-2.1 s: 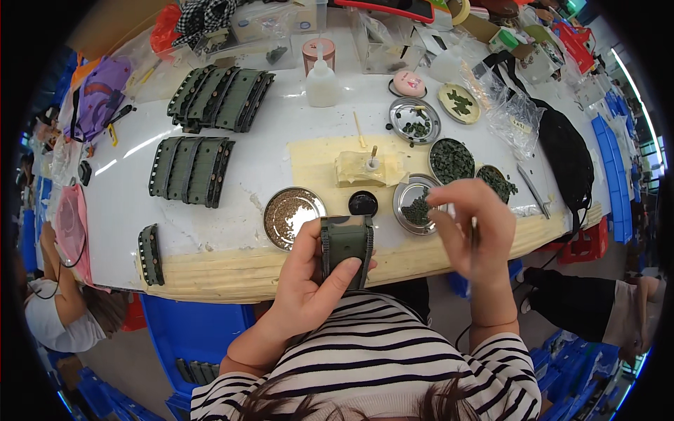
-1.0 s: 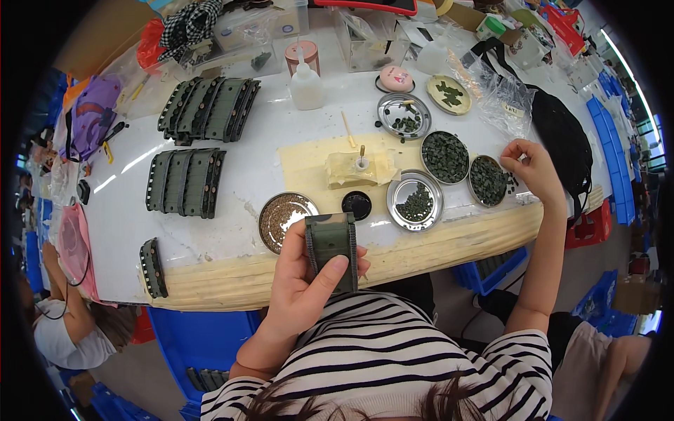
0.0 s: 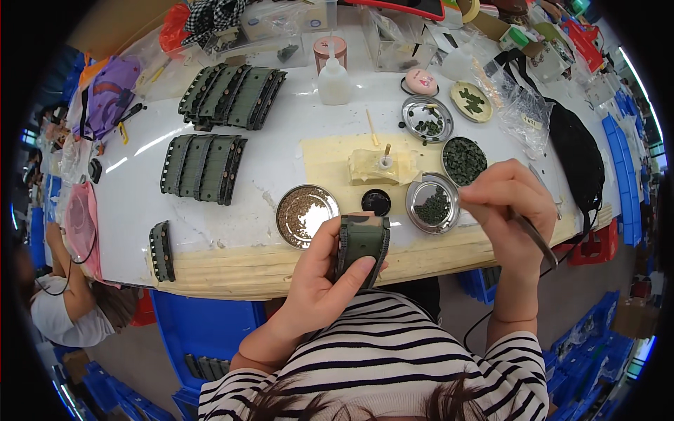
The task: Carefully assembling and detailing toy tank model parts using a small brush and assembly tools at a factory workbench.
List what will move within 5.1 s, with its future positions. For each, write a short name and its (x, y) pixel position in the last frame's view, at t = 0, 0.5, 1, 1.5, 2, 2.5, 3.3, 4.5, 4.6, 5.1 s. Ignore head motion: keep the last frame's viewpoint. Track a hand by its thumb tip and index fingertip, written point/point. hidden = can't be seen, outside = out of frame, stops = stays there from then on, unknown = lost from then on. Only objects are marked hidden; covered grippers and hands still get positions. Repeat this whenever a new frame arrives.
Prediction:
green toy tank hull with tracks: (362, 249) (358, 256) (361, 257) (362, 255) (347, 249) (340, 255) (347, 261) (352, 242) (350, 245) (355, 253)
metal tweezers: (530, 234) (451, 274) (423, 294) (415, 297) (461, 191) (441, 183) (449, 214) (432, 182) (418, 185) (457, 242)
thin wooden-handled glue applicator: (388, 151) (388, 151) (388, 151) (388, 151) (388, 151) (396, 153) (382, 201) (398, 152) (392, 155) (400, 211)
left hand: (367, 263)/(364, 218) (372, 262)/(369, 210) (367, 261)/(363, 206) (370, 260)/(366, 205) (357, 267)/(357, 224) (312, 223)/(354, 221) (326, 222)/(370, 220) (318, 220)/(353, 192) (328, 229)/(353, 196) (376, 266)/(359, 222)
right hand: (464, 202)/(467, 186) (383, 237)/(383, 223) (386, 248)/(383, 225) (381, 245)/(376, 226) (420, 158)/(419, 147) (403, 154)/(407, 137) (399, 186)/(387, 187) (401, 153)/(407, 147) (394, 158)/(401, 153) (394, 210)/(390, 203)

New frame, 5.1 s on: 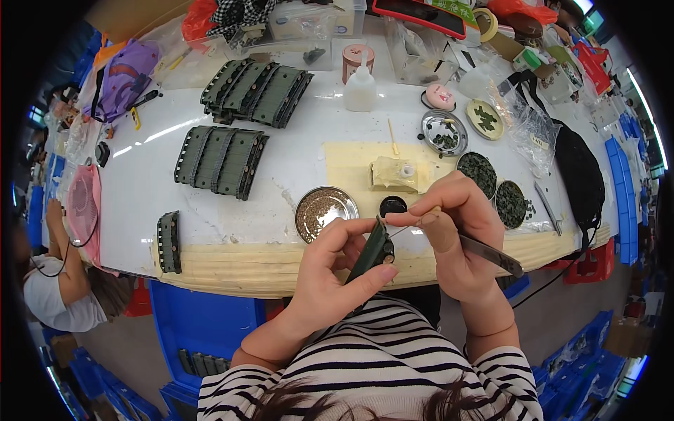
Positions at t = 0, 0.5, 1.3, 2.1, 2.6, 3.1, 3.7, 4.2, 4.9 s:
green toy tank hull with tracks: (372, 256) (370, 256) (374, 239) (369, 251) (377, 260) (374, 264) (198, 246) (193, 249) (193, 249)
green toy tank hull with tracks: (241, 163) (241, 163) (241, 163) (241, 163) (241, 163) (241, 163) (241, 163) (241, 163) (357, 258)
metal tweezers: (474, 247) (469, 243) (454, 195) (436, 196) (493, 264) (462, 280) (487, 250) (487, 263) (426, 241)
thin wooden-handled glue applicator: (423, 217) (417, 214) (423, 158) (419, 165) stops
left hand: (392, 269)/(376, 226) (390, 269)/(376, 225) (354, 239)/(381, 212) (326, 230)/(384, 225) (345, 241)/(390, 235) (352, 246)/(398, 234) (223, 245)/(196, 233) (240, 200)/(220, 186) (329, 289)/(313, 279)
right hand: (418, 216)/(414, 209) (414, 213)/(408, 205) (427, 160)/(431, 151) (413, 170)/(416, 158) (554, 289)/(459, 230) (394, 282)/(394, 249) (476, 268)/(459, 226) (462, 277)/(452, 239) (377, 292)/(408, 256)

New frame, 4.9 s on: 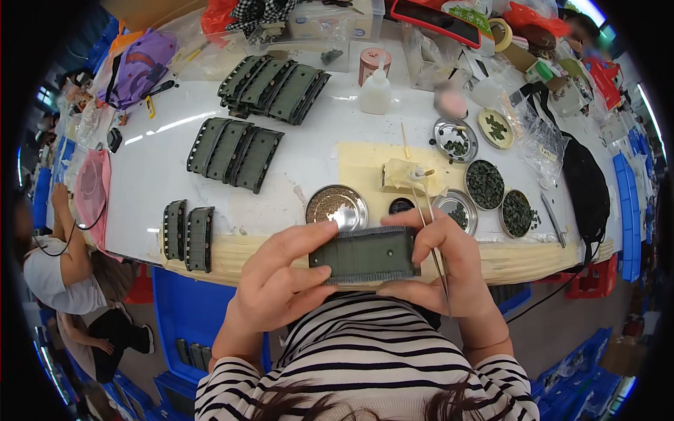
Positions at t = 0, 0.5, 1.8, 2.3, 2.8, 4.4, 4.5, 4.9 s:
green toy tank hull with tracks: (364, 256) (349, 250) (374, 252) (394, 252) (362, 244) (287, 222) stops
metal tweezers: (434, 242) (468, 255) (504, 224) (471, 252) (487, 232) (385, 212) stops
left hand: (335, 284)/(320, 273) (342, 271)/(360, 202) (373, 245)/(386, 249) (381, 222)/(399, 245) (332, 215)/(352, 243) (242, 206)/(267, 217) stops
right hand: (383, 290)/(415, 255) (430, 300)/(447, 256) (473, 213)/(467, 210) (421, 257)/(419, 244) (456, 228)/(442, 217) (355, 218)/(352, 208) (357, 216)/(356, 208) (351, 219)/(352, 209)

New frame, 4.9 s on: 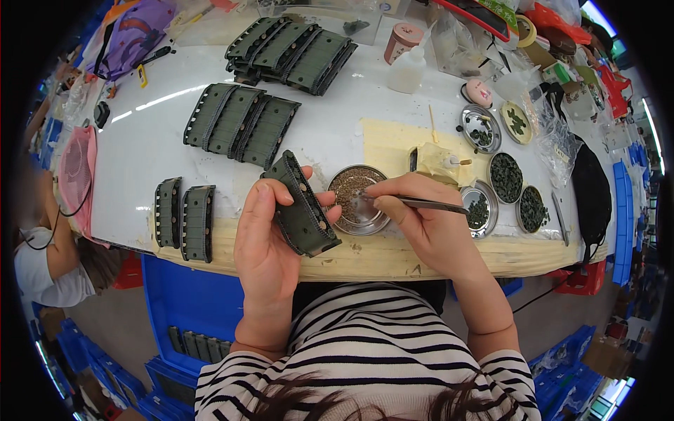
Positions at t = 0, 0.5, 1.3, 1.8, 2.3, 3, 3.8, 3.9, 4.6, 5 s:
green toy tank hull with tracks: (300, 205) (300, 206) (384, 229) (394, 233) (394, 233) (360, 211) (348, 213) (348, 213) (361, 214) (361, 214)
metal tweezers: (414, 202) (408, 201) (461, 270) (475, 247) (474, 246) (497, 218) (479, 222) (479, 222) (490, 250) (487, 250)
left hand: (255, 187)/(286, 201) (255, 187)/(287, 201) (369, 204)/(381, 227) (375, 201)/(391, 229) (377, 202)/(391, 230) (371, 214)/(338, 150) (339, 204)/(338, 169) (340, 203)/(339, 169) (357, 205)/(357, 175) (359, 204)/(358, 176)
right hand: (380, 206)/(380, 194) (376, 202)/(371, 190) (414, 281)/(401, 234) (428, 255)/(419, 230) (428, 255)/(418, 229) (471, 204)/(457, 202) (449, 207)/(446, 200) (449, 207)/(446, 201) (456, 245)/(441, 230) (451, 244)/(437, 230)

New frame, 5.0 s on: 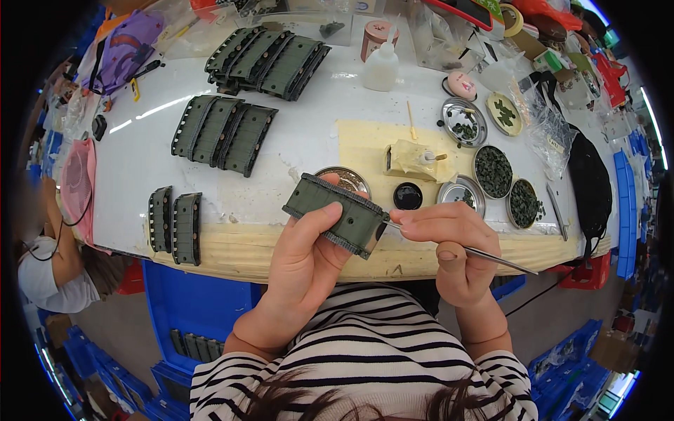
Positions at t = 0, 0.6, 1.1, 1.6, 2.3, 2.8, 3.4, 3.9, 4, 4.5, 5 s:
green toy tank hull with tracks: (335, 216) (334, 217) (339, 221) (344, 220) (347, 225) (349, 220) (347, 218) (351, 226) (352, 228) (344, 211) (315, 202)
metal tweezers: (463, 248) (457, 256) (452, 274) (451, 278) (459, 273) (460, 283) (455, 284) (455, 284) (456, 284) (466, 286) (455, 271)
left hand: (331, 206)/(332, 178) (329, 206)/(331, 178) (333, 210)/(339, 182) (332, 212)/(349, 181) (336, 212)/(355, 186) (336, 212)/(352, 178) (338, 211)/(350, 175) (339, 214)/(355, 183) (335, 215)/(354, 185) (331, 199)/(348, 169) (296, 191)/(318, 159)
right hand: (425, 243)/(407, 229) (414, 248)/(402, 231) (409, 264)/(403, 242) (407, 286)/(406, 248) (417, 287)/(408, 257) (433, 309)/(413, 262) (421, 314)/(410, 258) (417, 296)/(412, 261) (419, 291)/(413, 262) (425, 296)/(422, 257) (411, 268)/(419, 246)

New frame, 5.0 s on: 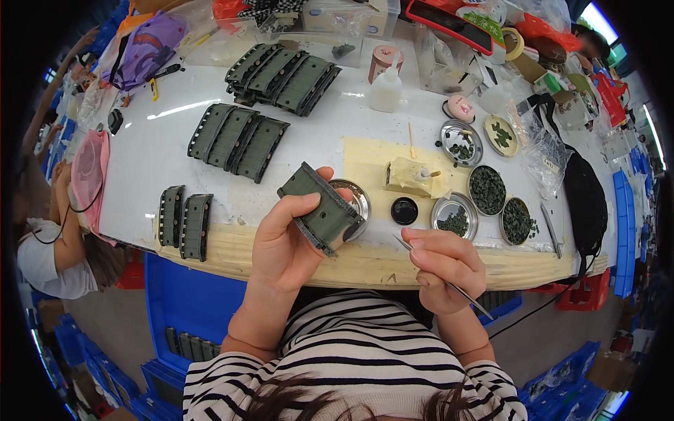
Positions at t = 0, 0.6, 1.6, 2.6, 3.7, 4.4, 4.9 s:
green toy tank hull with tracks: (319, 208) (332, 213) (337, 216) (319, 211) (315, 217) (285, 215) (273, 214)
metal tweezers: (443, 277) (431, 287) (425, 292) (460, 234) (463, 214) (407, 279) (398, 256)
left hand: (303, 197)/(324, 171) (323, 202)/(345, 177) (330, 208)/(347, 181) (308, 201)/(321, 172) (303, 205)/(317, 180) (273, 208)/(282, 177) (260, 210)/(270, 177)
right hand: (403, 273)/(410, 252) (393, 291)/(395, 264) (382, 293)/(388, 261) (468, 224)/(433, 224) (484, 206)/(466, 206) (375, 278)/(377, 252) (366, 251)/(369, 227)

